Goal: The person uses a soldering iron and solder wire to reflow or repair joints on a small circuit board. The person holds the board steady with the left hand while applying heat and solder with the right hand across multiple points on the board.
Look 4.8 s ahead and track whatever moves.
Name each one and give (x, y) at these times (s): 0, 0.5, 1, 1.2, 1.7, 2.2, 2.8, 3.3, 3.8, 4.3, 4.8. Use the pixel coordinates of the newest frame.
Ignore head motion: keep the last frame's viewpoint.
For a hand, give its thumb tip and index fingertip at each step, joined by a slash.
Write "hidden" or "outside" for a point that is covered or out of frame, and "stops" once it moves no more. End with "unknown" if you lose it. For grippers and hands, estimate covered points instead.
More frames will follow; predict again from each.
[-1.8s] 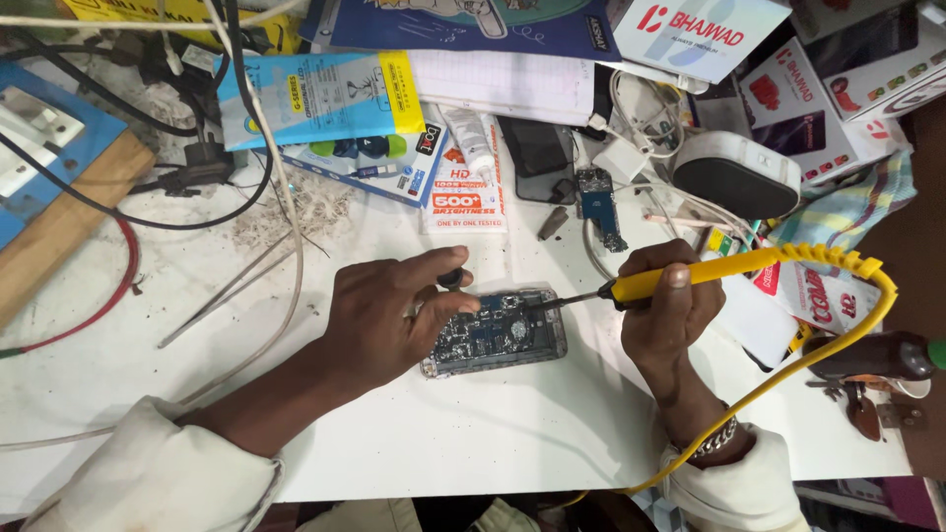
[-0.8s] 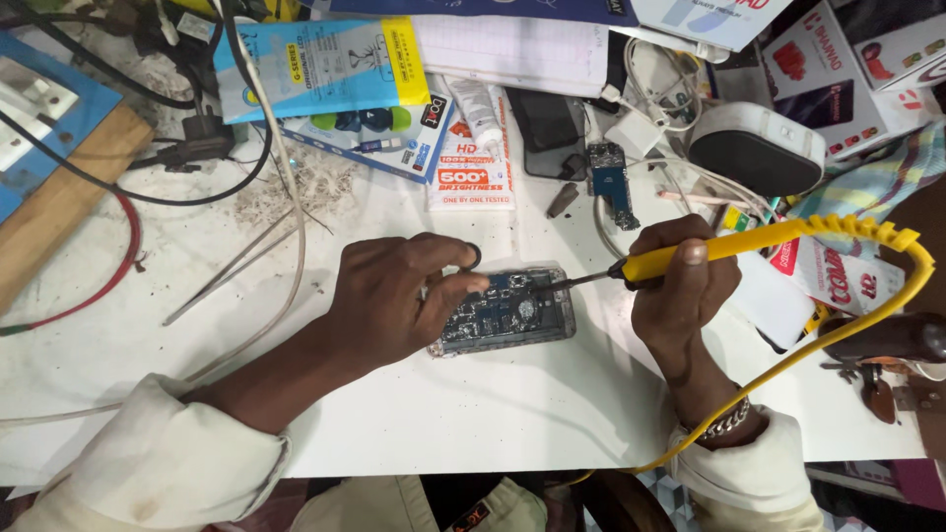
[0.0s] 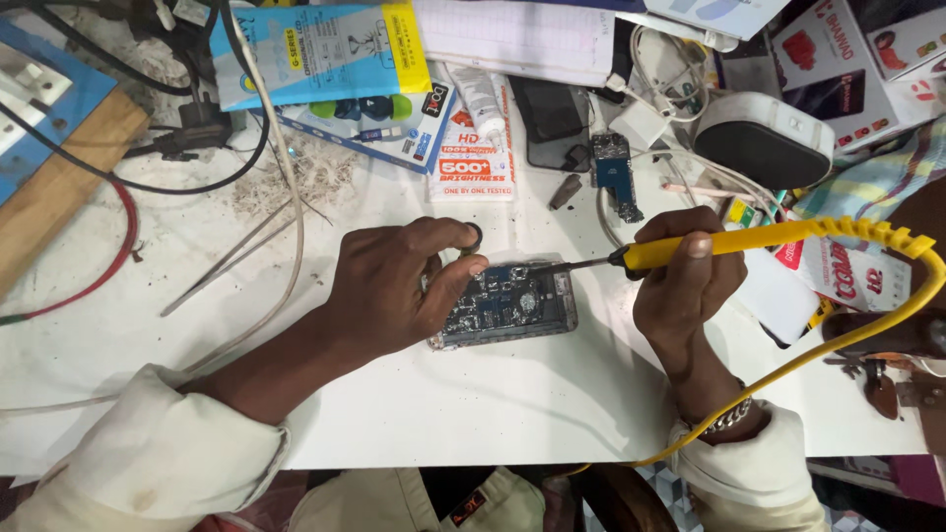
yellow soldering iron: (709, 244) (705, 242) (710, 241) (715, 243) (711, 242) (695, 212) (695, 204) (695, 211) (701, 216) stops
left hand: (484, 267)/(461, 237) (484, 268)/(461, 241) (488, 268)/(464, 241) (488, 267)/(470, 240) (470, 246)/(466, 236) (468, 243)/(460, 240) (470, 243)/(465, 240) (471, 248)/(466, 235) (474, 248)/(469, 235) (479, 257)/(474, 240) (478, 256)/(473, 238)
right hand: (710, 234)/(649, 238) (699, 230)/(648, 235) (703, 236)/(669, 220) (714, 249)/(671, 218) (704, 244)/(699, 209) (695, 217)/(746, 154) (699, 215)/(739, 158) (682, 209)/(724, 163) (685, 212)/(731, 164) (708, 222)/(729, 164) (710, 223)/(727, 162)

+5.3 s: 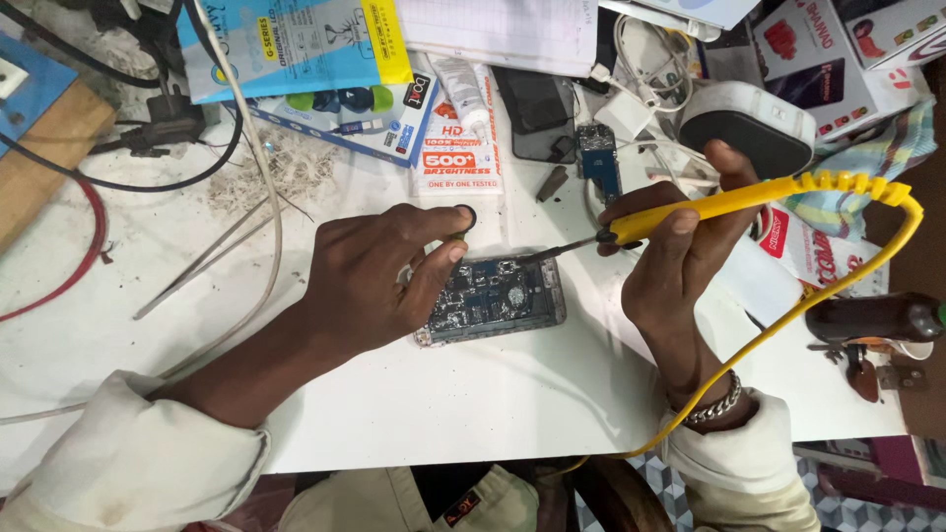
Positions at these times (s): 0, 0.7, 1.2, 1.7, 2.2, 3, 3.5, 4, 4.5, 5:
black and green screwdriver: (457, 236) (458, 236) (460, 238) (451, 241) (417, 233) (416, 220) (422, 228) (430, 227) (438, 217) (442, 217)
left hand: (461, 246)/(460, 219) (460, 246)/(459, 219) (465, 250)/(459, 226) (466, 255)/(447, 235) (389, 194)/(400, 183) (409, 212)/(389, 136) (398, 225)/(426, 161) (434, 218)/(451, 189) (442, 225)/(458, 161) (454, 232)/(456, 166)

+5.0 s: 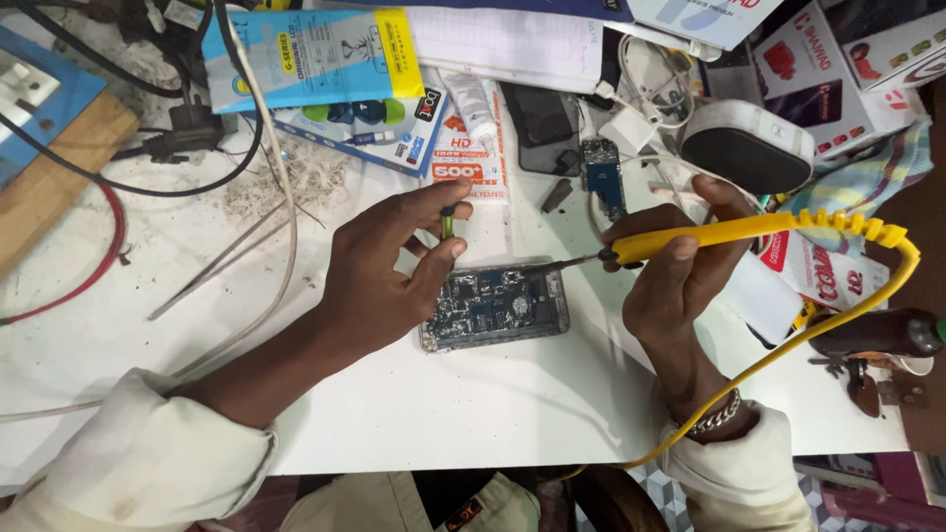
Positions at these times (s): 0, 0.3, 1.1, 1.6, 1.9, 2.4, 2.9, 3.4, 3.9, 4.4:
yellow soldering iron: (692, 236) (686, 238) (688, 240) (688, 240) (685, 242) (685, 241) (689, 241) (685, 237) (718, 234) (721, 234)
black and green screwdriver: (448, 232) (450, 242) (450, 259) (450, 273) (451, 275) (452, 272) (451, 248) (440, 222) hidden hidden
blue phone circuit board: (485, 303) (485, 303) (485, 303) (485, 303) (485, 303) (485, 303) (486, 307) (487, 322) (498, 318) (495, 303)
left hand: (459, 246)/(461, 184) (462, 247)/(472, 196) (448, 236)/(466, 217) (453, 240)/(465, 224) (451, 243)/(471, 226) (453, 243)/(470, 225) (456, 237)/(464, 199) (446, 238)/(460, 201) (492, 376)/(513, 276) (474, 348)/(502, 257)
right hand: (690, 242)/(695, 192) (682, 242)/(692, 193) (678, 242)/(692, 195) (677, 241)/(691, 196) (678, 242)/(690, 196) (679, 240)/(690, 197) (680, 240)/(693, 195) (679, 236)/(691, 192) (714, 231)/(722, 186) (729, 225)/(715, 194)

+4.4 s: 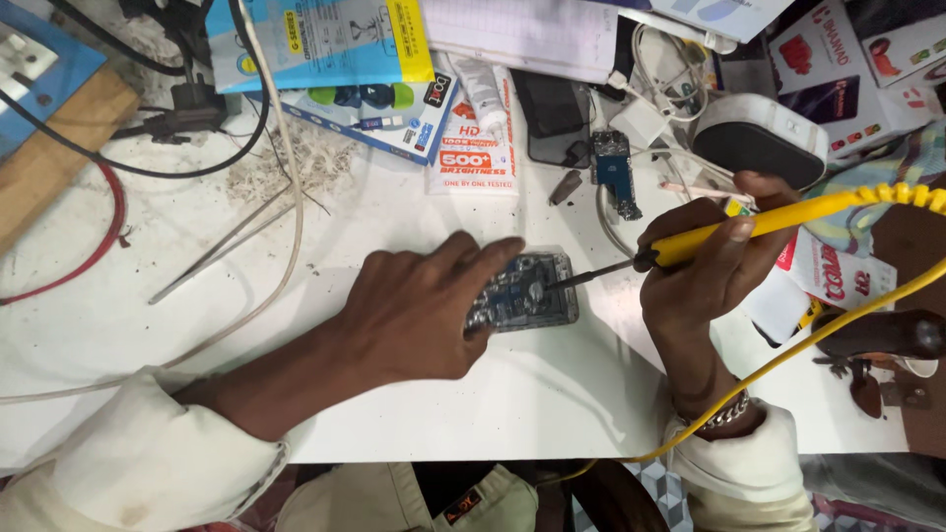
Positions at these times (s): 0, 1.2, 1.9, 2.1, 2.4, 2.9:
yellow soldering iron: (742, 228) (689, 224) (652, 226) stops
left hand: (479, 337)/(512, 244) (468, 234)/(459, 171) (462, 226)/(452, 212) (460, 227)/(449, 213) (459, 228)/(444, 216) (469, 231)/(448, 218)
right hand: (752, 219)/(737, 186) (686, 218)/(686, 209) (644, 243)/(651, 213) stops

